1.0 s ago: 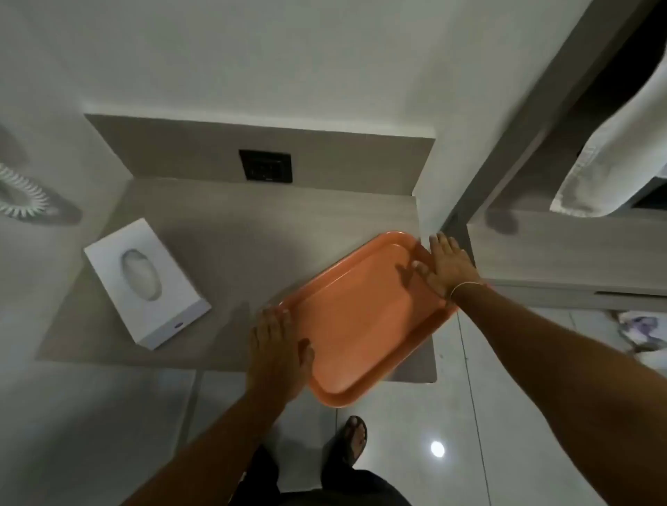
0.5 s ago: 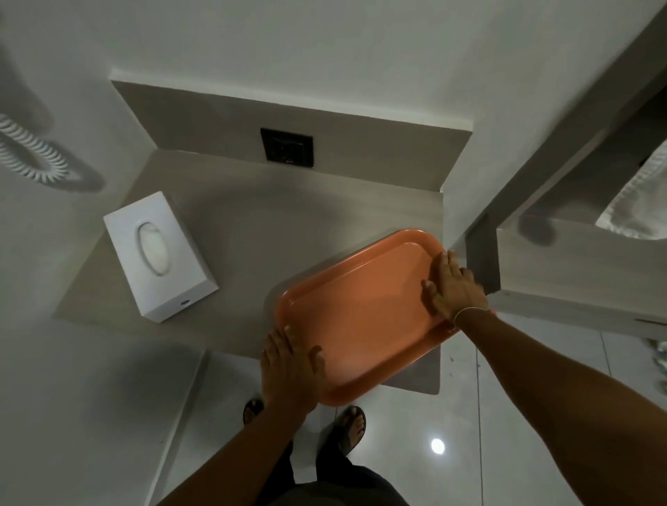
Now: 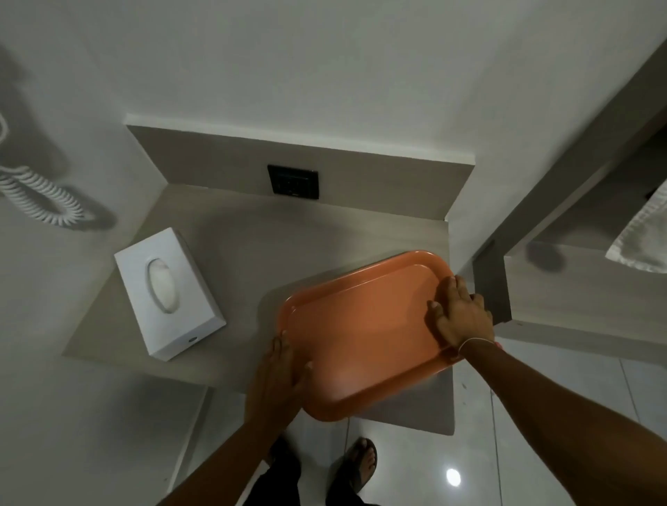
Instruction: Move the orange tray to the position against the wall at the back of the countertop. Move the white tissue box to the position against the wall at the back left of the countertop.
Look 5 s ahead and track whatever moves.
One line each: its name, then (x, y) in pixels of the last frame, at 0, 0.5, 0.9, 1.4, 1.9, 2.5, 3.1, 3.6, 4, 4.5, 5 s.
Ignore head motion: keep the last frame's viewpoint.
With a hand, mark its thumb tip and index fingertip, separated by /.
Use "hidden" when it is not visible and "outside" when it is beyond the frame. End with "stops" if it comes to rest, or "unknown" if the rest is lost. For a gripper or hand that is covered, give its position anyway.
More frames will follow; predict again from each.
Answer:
orange tray: (369, 333) (319, 262) (307, 253) (302, 245) (305, 240) stops
white tissue box: (168, 293) (168, 293) (168, 293) (168, 293) (168, 293) (168, 293) (162, 290) (162, 237) (165, 230) (155, 228) (151, 225)
left hand: (312, 359)/(288, 332) (245, 247)/(244, 233) (238, 240)/(240, 213) (261, 256)/(252, 227) (284, 298)/(273, 263) (167, 301)/(138, 278) (146, 311)/(125, 289) (137, 253)/(127, 222) (138, 241)/(138, 215) (135, 268)/(116, 251) (142, 327)/(132, 307)
right hand: (429, 303)/(448, 279) (379, 256)/(398, 249) (362, 248)/(383, 242) (332, 280)/(352, 252) (328, 297)/(348, 269) (213, 287)/(220, 250) (178, 291)/(185, 266) (165, 248)/(181, 224) (165, 243)/(183, 219) (167, 274)/(171, 246) (176, 305)/(172, 273)

